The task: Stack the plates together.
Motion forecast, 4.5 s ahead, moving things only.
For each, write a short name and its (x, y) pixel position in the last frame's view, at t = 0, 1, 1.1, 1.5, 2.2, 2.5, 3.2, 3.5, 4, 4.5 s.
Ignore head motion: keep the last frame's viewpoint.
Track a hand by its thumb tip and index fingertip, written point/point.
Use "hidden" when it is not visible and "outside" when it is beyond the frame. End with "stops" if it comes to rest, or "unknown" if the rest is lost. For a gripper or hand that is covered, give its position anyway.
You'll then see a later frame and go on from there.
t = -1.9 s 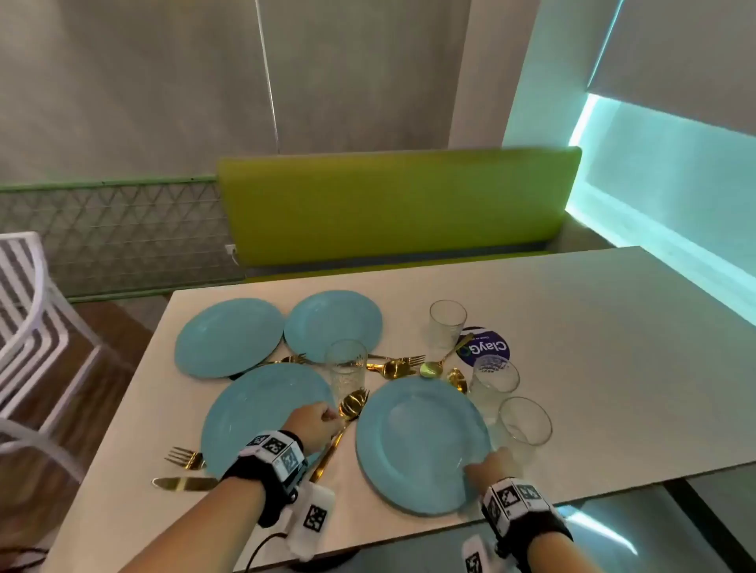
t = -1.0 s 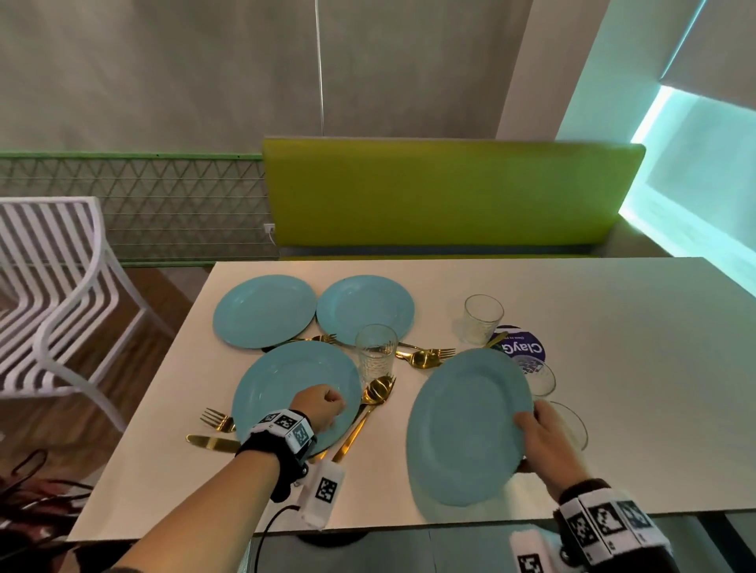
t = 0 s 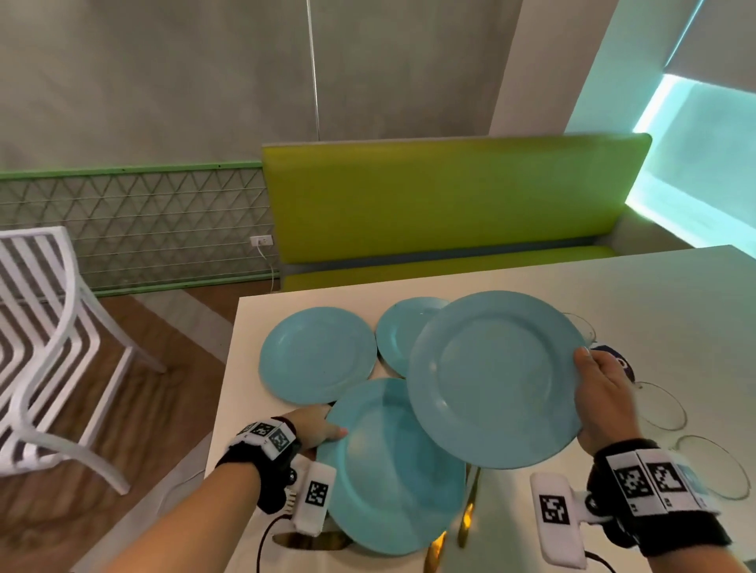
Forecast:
blue plate: (499, 378) (420, 353) (419, 351) (433, 340) (443, 317) (404, 299) (440, 278) (488, 283) (487, 290) (418, 283)
blue plate: (390, 467) (403, 361) (404, 358) hidden hidden hidden hidden hidden hidden hidden
blue plate: (318, 354) (318, 354) (318, 354) (318, 354) (315, 334) (352, 316) hidden hidden hidden hidden
blue plate: (410, 333) (410, 333) (410, 333) (410, 333) (410, 333) (410, 333) (410, 333) (410, 333) (413, 325) (390, 294)
left hand: (346, 432)/(345, 428) (340, 333)/(354, 333) (337, 330)/(354, 334) (302, 364)/(282, 371) (278, 332)/(282, 332) (297, 302)/(298, 295) (346, 269)/(377, 287) (387, 337)/(380, 354) (379, 312)/(378, 319) (333, 288)/(339, 279)
right hand: (578, 347)/(566, 358) (495, 320)/(487, 317) (490, 320)/(484, 317) (500, 309)/(499, 304) (506, 291)/(502, 293) (463, 269)/(457, 270) (504, 259)/(501, 255) (550, 269)/(550, 265) (547, 277)/(546, 274) (473, 264)/(477, 259)

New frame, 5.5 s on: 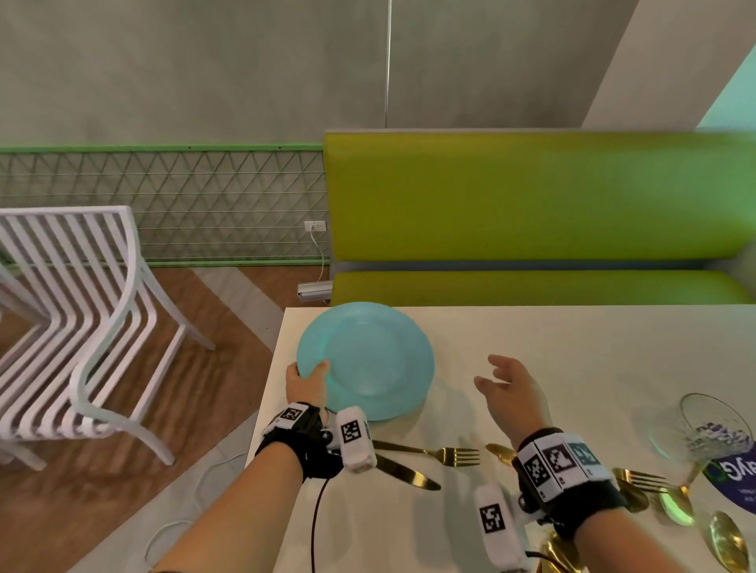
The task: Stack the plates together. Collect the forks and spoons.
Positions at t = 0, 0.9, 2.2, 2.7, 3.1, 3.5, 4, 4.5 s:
blue plate: (366, 360) (347, 367) stops
gold fork: (428, 452) (428, 452) (445, 468) (456, 536) (473, 565) outside (461, 541) (477, 527)
gold spoon: hidden hidden (514, 556) (525, 569) (478, 560) (456, 509) (448, 478) (457, 463)
left hand: (328, 363)/(314, 362) (325, 383)/(303, 364) (447, 461)/(447, 460) (466, 520)/(469, 523) (486, 550)/(491, 562) (487, 549)/(493, 566) (475, 514)/(481, 527) (490, 500)/(496, 509)
right hand: (479, 375)/(487, 356) (454, 484)/(448, 481) outside outside outside (475, 572)/outside outside outside

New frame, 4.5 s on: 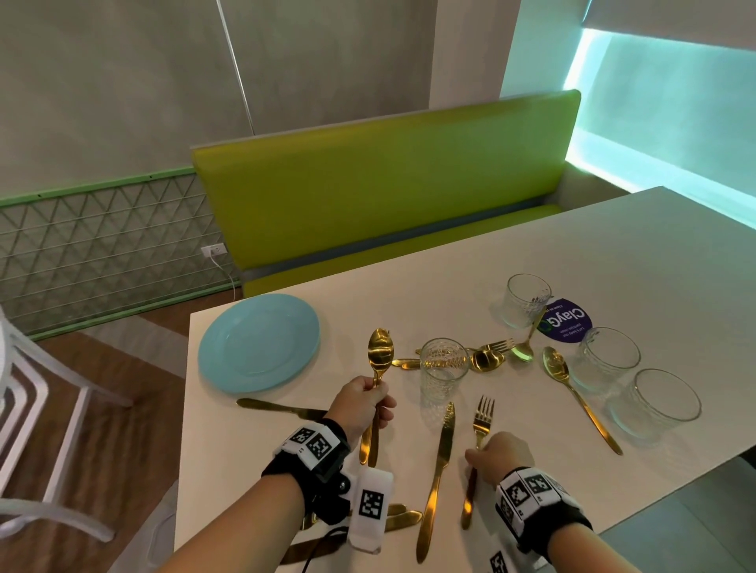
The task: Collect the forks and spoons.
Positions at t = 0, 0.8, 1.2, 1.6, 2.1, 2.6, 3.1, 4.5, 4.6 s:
gold fork: (374, 399) (415, 362) (386, 341) (374, 333) (370, 319) (399, 290) (380, 301) (380, 307) (379, 309)
gold fork: (476, 458) (422, 356) hidden hidden hidden hidden hidden hidden hidden
gold spoon: (462, 360) (462, 360) (462, 360) (475, 356) (464, 350) (411, 286) (388, 298) hidden hidden
gold fork: (470, 350) (470, 350) (470, 350) (470, 350) (470, 350) (470, 350) (470, 350) (399, 289) (397, 291)
left hand: (384, 382)/(389, 387) (415, 341)/(430, 358) (388, 329)/(399, 335) (380, 326)/(387, 331) (375, 311)/(380, 316) (406, 284)/(411, 288) (386, 298)/(390, 304) (385, 300)/(393, 305) (381, 306)/(393, 309)
right hand: (467, 451)/(482, 463) (415, 355)/(428, 367) (479, 313)/(483, 317) (454, 351)/(453, 355) (464, 343)/(462, 346) (423, 287)/(421, 291) (444, 301)/(443, 296) (390, 299)/(384, 300) (390, 299)/(380, 300)

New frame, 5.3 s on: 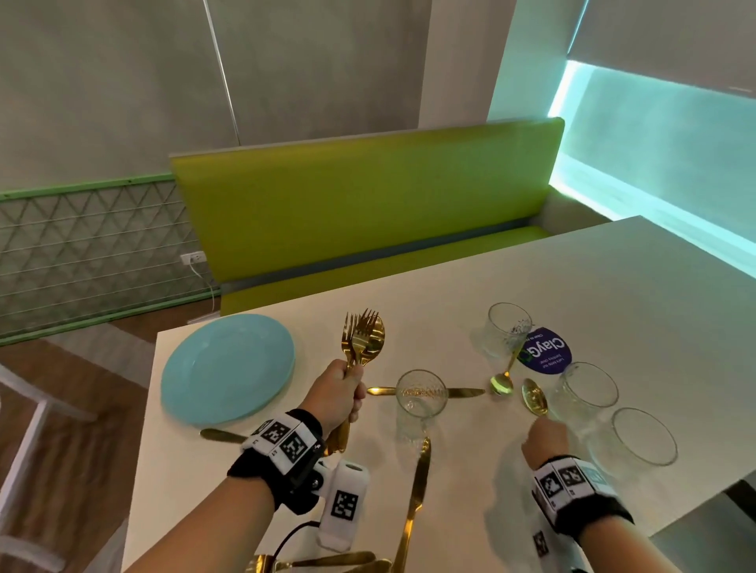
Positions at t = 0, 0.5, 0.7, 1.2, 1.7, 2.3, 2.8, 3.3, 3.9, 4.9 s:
gold fork: (351, 378) (345, 393) (355, 392) (380, 380) (377, 373) (347, 360) (350, 360) (353, 382) (346, 467) (318, 531)
gold spoon: (546, 423) (548, 432) (534, 440) (434, 363) (386, 356) (360, 337) (361, 336) hidden hidden hidden
gold spoon: (510, 364) (510, 364) (510, 364) (510, 364) (510, 364) (506, 366) (499, 382) (430, 346) (355, 455) hidden
left hand: (360, 364)/(366, 375) (351, 379)/(360, 387) (361, 378)/(371, 386) (387, 362)/(394, 370) (385, 349)/(395, 364) (357, 347)/(364, 358) (358, 347)/(365, 357) (361, 365)/(367, 372) (343, 441)/(361, 451) (325, 525)/(339, 514)
right hand: (525, 437)/(531, 433) (551, 447)/(547, 447) (536, 456)/(536, 461) (431, 366)/(432, 377) (384, 363)/(390, 372) (497, 369)/(502, 365) (506, 370)/(502, 372) (421, 342)/(425, 343) (346, 441)/(365, 453) (363, 523)/(365, 514)

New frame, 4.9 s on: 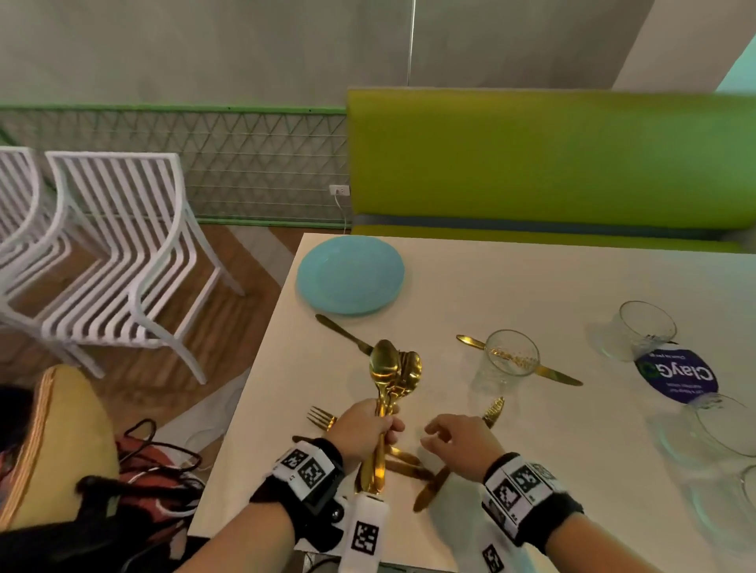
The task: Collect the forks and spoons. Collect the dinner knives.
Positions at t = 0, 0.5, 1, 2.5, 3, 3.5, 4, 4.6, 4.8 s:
gold fork: (383, 416) (309, 366) (333, 343) (312, 313) (340, 343) (347, 337) (343, 333) (335, 337) (335, 337)
gold fork: (360, 437) (362, 423) (366, 342) hidden hidden hidden hidden hidden hidden
gold dinner knife: (352, 338) (352, 338) (352, 338) (352, 357) (377, 393) (389, 399) (391, 404) (424, 398) (437, 386)
left hand: (389, 414)/(403, 412) (315, 362)/(323, 359) (344, 338)/(356, 339) (310, 325)/(316, 326) (331, 349)/(339, 351) (340, 342)/(353, 326) (358, 333)/(363, 306) (414, 407)/(424, 411) (419, 383)/(425, 392)
right hand: (420, 432)/(422, 429) (385, 424)/(387, 425) (375, 365)/(376, 369) (360, 357)/(366, 352) (394, 388)/(390, 388) (408, 392)/(403, 393) (409, 396)/(404, 397) (427, 398)/(427, 396) (460, 409)/(466, 413)

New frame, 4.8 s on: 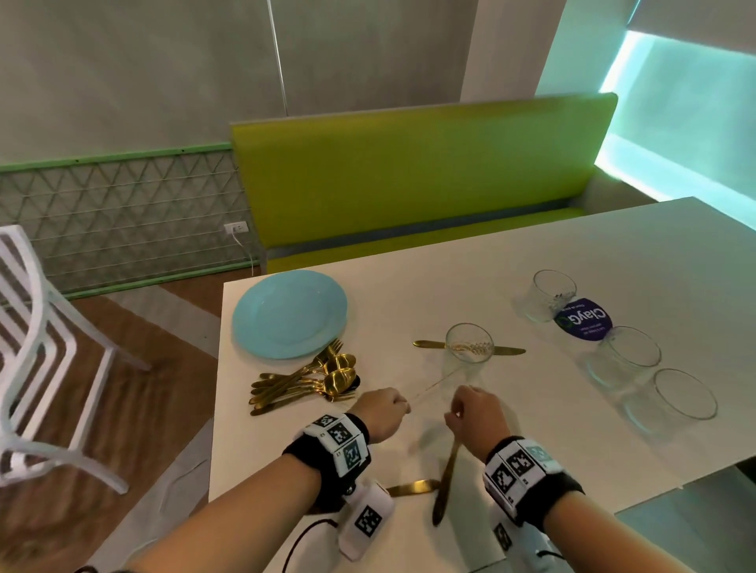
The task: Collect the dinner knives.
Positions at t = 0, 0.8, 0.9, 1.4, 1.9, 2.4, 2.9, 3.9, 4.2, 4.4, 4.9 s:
gold dinner knife: (419, 396) (389, 371) (386, 375) (399, 392) (346, 391) (285, 393) (287, 388) (363, 341) (366, 311) (369, 308) (373, 301)
gold dinner knife: (451, 463) (469, 466) (470, 460) (408, 396) (339, 401) hidden hidden hidden hidden hidden hidden
gold dinner knife: (396, 490) (396, 490) (396, 490) (396, 490) (396, 490) (343, 500) (368, 463) hidden hidden hidden hidden
left hand: (402, 398)/(408, 405) (389, 379)/(392, 378) (388, 378)/(391, 379) (405, 394)/(411, 395) (349, 388)/(355, 388) (290, 392)/(297, 391) (292, 386)/(298, 384) (371, 340)/(376, 347) (370, 311)/(376, 318) (373, 307)/(378, 317) (377, 302)/(380, 307)
right hand: (445, 409)/(451, 411) (473, 480)/(483, 474) (473, 475)/(483, 469) (411, 397)/(409, 408) (375, 445)/(375, 432) (365, 496)/(359, 487) (377, 474)/(383, 468) (436, 323)/(442, 332) (490, 320)/(494, 317) (473, 337)/(470, 336) (474, 338)/(469, 345)

